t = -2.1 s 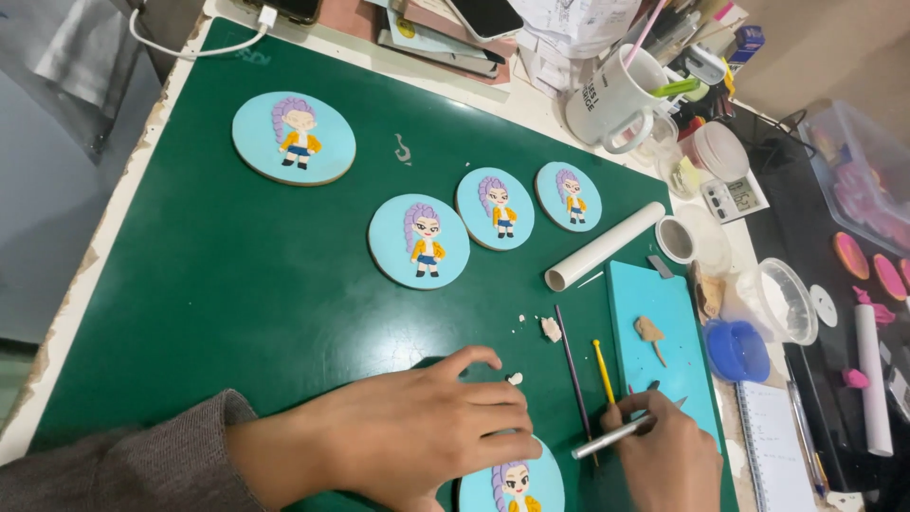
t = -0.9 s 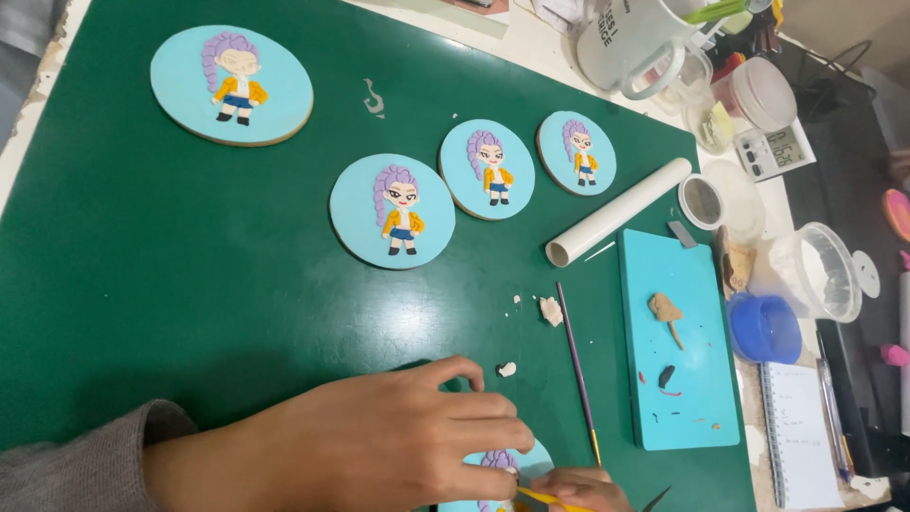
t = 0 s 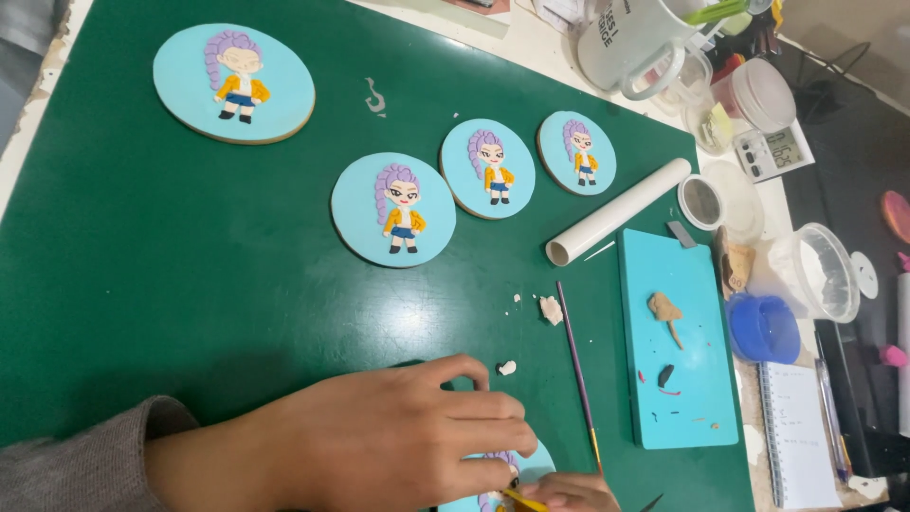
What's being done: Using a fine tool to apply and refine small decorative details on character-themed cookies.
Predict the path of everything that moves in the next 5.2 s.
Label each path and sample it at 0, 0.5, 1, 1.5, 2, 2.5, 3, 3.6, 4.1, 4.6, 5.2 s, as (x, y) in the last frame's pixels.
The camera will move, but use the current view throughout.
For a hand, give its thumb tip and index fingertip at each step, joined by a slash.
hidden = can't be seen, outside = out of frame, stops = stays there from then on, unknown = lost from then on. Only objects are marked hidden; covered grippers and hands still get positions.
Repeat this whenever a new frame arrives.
silver craft knife: (651, 503) (657, 505) (645, 475) (668, 497) (660, 481) (657, 485) (683, 473) (632, 468) (578, 453) (567, 423) (561, 486)
yellow modelling tool: (526, 501) (525, 501) (618, 390) (588, 399) stops
thin purple paintbrush: (579, 370) (579, 370) (579, 370) (671, 412) outside outside outside (636, 380) (609, 366) stops
small white fondant piece: (506, 367) (506, 367) (506, 367) (506, 367) (506, 367) (506, 367) (506, 367) (506, 367) (506, 367) (526, 364) (502, 399)
left hand: (483, 462)/(482, 473) (483, 465)/(480, 476) (465, 461)/(490, 485) (454, 471)/(492, 491) (493, 501)/(491, 453) (497, 457)/(499, 422) outside/(488, 481) (482, 441)/(507, 425) (457, 373)/(469, 372) (452, 380)/(466, 379) (496, 420)/(486, 411)
right hand: outside/(541, 496) (540, 507)/(531, 490) (609, 415)/(623, 401) (636, 450)/(648, 457) (579, 506)/(581, 488) outside/(572, 486) (609, 500)/(607, 500) (614, 401)/(636, 427) (550, 404)/(593, 426) (532, 382)/(580, 401) (510, 410)/(568, 442)

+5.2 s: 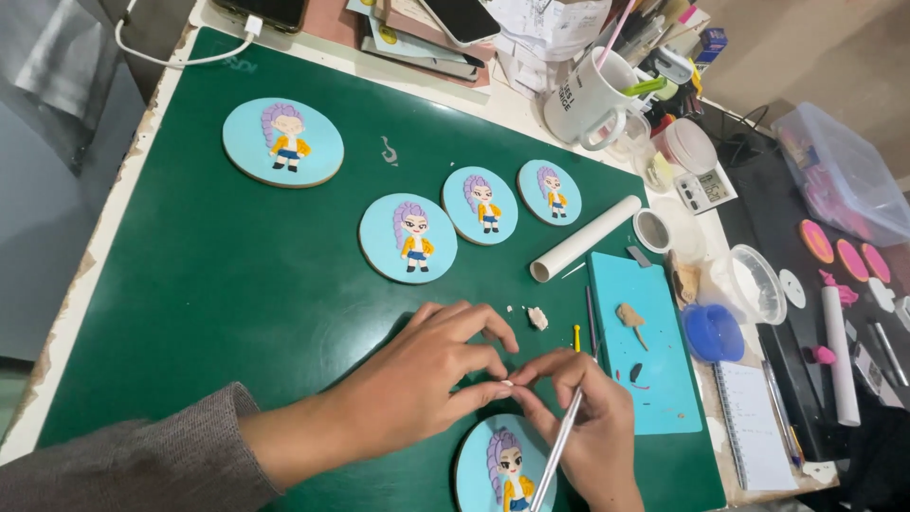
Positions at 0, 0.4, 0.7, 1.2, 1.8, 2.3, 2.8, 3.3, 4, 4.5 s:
silver craft knife: (560, 444) (551, 441) (557, 440) (564, 435) (568, 435) (572, 435) (570, 435) (571, 431) (595, 468) (592, 477)
small white fondant piece: (508, 383) (508, 378) (510, 382) (511, 384) (512, 384) (511, 383) (509, 381) (506, 379) (504, 370) (502, 362)
left hand: (507, 392)/(497, 390) (507, 381)/(496, 387) (512, 390)/(494, 400) (512, 392)/(497, 400) (511, 392)/(495, 397) (510, 390)/(493, 394) (508, 389)/(494, 391) (505, 387)/(492, 388) (503, 375)/(490, 378) (499, 368)/(488, 372)
right hand: (515, 390)/(563, 408) (510, 385)/(514, 374) (514, 388)/(514, 382) (516, 387)/(517, 384) (528, 386)/(533, 387) (533, 387)/(535, 393) (532, 387)/(538, 392) (531, 387)/(532, 395) (549, 436)/(542, 446) (548, 444)/(534, 452)

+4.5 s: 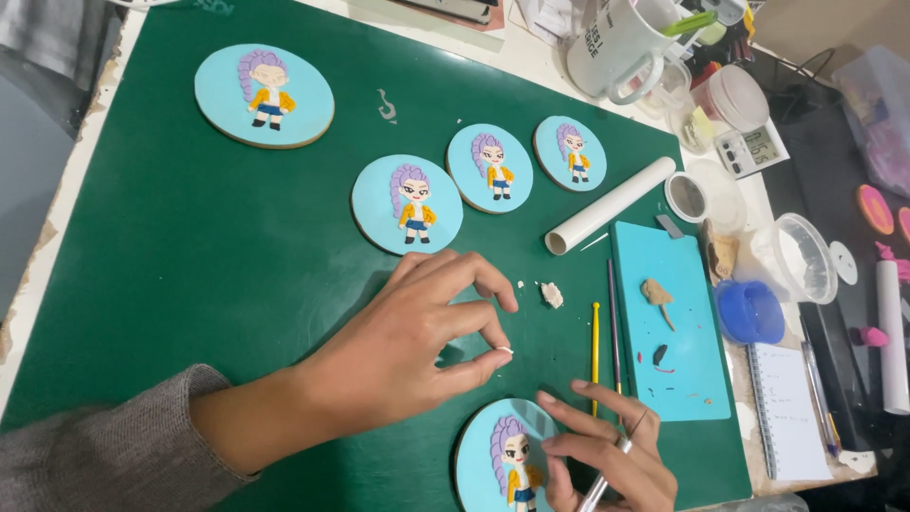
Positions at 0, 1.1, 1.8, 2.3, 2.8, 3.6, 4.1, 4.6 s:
silver craft knife: (604, 478) (587, 479) (586, 477) (590, 476) (592, 481) (588, 484) (581, 475) (564, 461)
small white fondant piece: (506, 350) (504, 351) (503, 351) (502, 350) (503, 351) (501, 351) (516, 391) (516, 405)
left hand: (502, 357)/(489, 362) (503, 359)/(486, 361) (502, 359)/(487, 361) (500, 357)/(485, 362) (499, 356)/(485, 361) (499, 357)/(485, 359) (513, 396)/(502, 404) (513, 410)/(496, 417)
right hand: (557, 439)/(541, 446) (532, 437)/(520, 453) (531, 441)/(522, 451) (530, 441)/(532, 447) (545, 440)/(528, 455) (551, 449)/(522, 453) (541, 418)/(537, 415) (524, 399)/(520, 407)

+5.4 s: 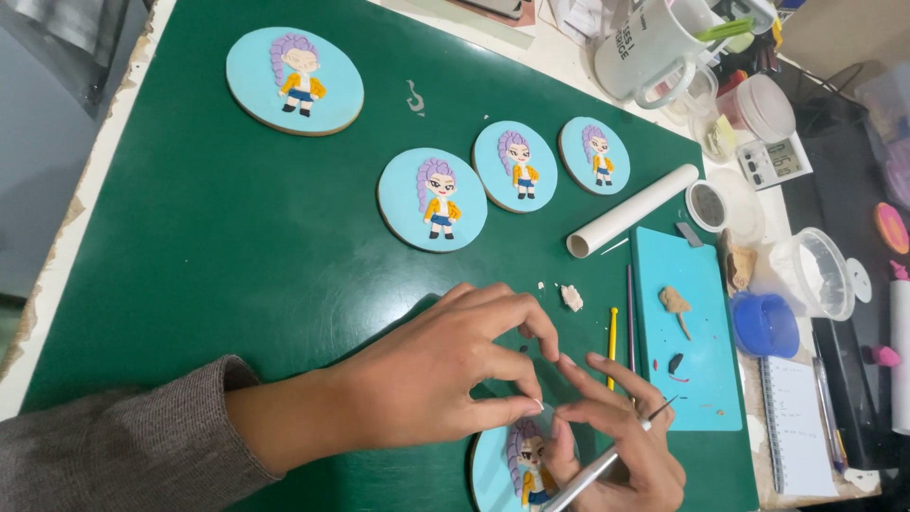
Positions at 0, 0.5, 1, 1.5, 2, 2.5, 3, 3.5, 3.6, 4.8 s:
small white fondant piece: (539, 404) (537, 401) (534, 407) (512, 395) (492, 383) stops
left hand: (535, 407)/(517, 415) (533, 403)/(515, 411) (532, 411)/(516, 411) (521, 395)/(522, 394) (532, 408)/(510, 410) (529, 403)/(518, 412) (527, 404)/(517, 408) (532, 406)/(513, 412) (533, 404)/(509, 411) (524, 393)/(509, 396)
right hand: (560, 404)/(555, 418) (569, 409)/(568, 428) (560, 407)/(556, 424) (557, 404)/(545, 417) (541, 403)/(537, 413) (547, 405)/(539, 417) (547, 408)/(544, 421) (548, 409)/(538, 409) (549, 408)/(538, 408) (554, 412)/(545, 414)

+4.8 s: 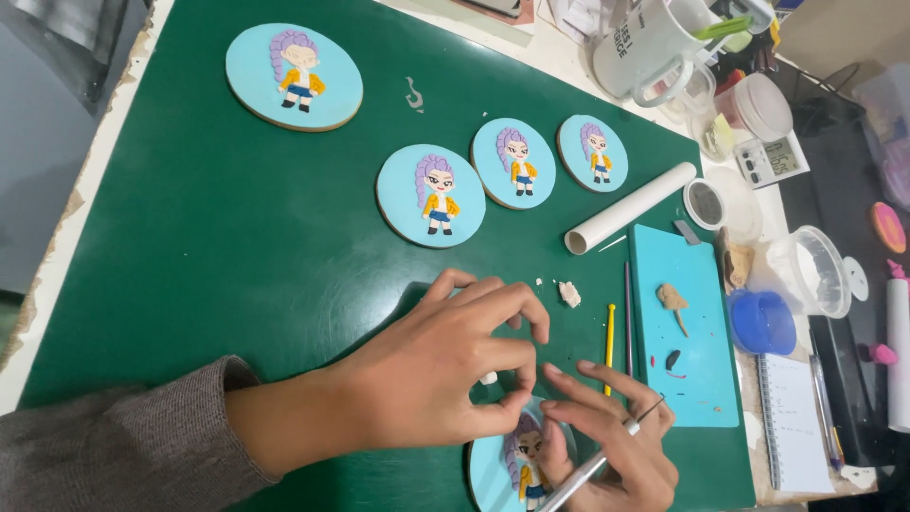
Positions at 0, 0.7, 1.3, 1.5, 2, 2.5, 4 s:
silver craft knife: (586, 469) (598, 484) (585, 495) (585, 494) (584, 493) (597, 488) (612, 475)
left hand: (522, 388)/(506, 391) (519, 374)/(501, 376) (516, 367)/(499, 372) stops
right hand: (551, 407)/(542, 409) (558, 426)/(547, 424) (544, 446)/(521, 448) (537, 445)/(521, 449) (540, 445)/(517, 442) (561, 445)/(539, 441) (604, 425)/(576, 396)

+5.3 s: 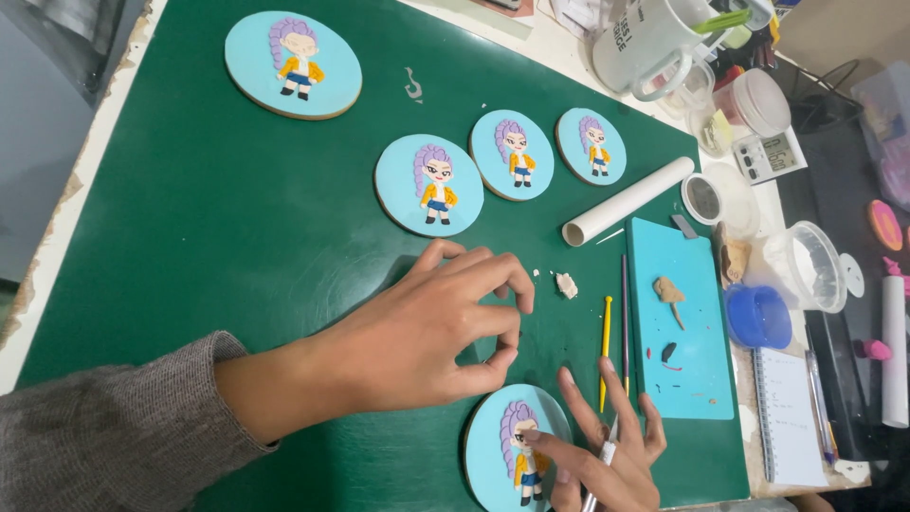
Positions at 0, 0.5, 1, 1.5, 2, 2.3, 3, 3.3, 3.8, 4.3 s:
silver craft knife: (604, 461) (611, 461) (693, 493) (620, 332) (608, 328) (603, 344) (605, 350) (612, 376) (605, 379) (605, 382)
pale pink fondant lump: (566, 284) (566, 284) (566, 284) (566, 284) (562, 283) (548, 295) (552, 306) (555, 314) (552, 307) (552, 303)
left hand: (508, 347)/(491, 357) (514, 355)/(493, 359) (513, 366)/(494, 365) (512, 357)/(492, 352) (508, 344)/(492, 345) (516, 350)/(526, 329) (521, 351)/(543, 310) (546, 340)/(546, 337) (544, 330)/(538, 335) (541, 327)/(535, 332)
right hand: (564, 452)/(520, 439) (575, 454)/(533, 435) (694, 413)/(660, 403) (595, 300)/(588, 285) (587, 295)/(577, 287) (573, 308)/(564, 301) (570, 312)/(570, 306) (557, 331)/(557, 323) (552, 331)/(555, 325) (558, 333)/(564, 334)

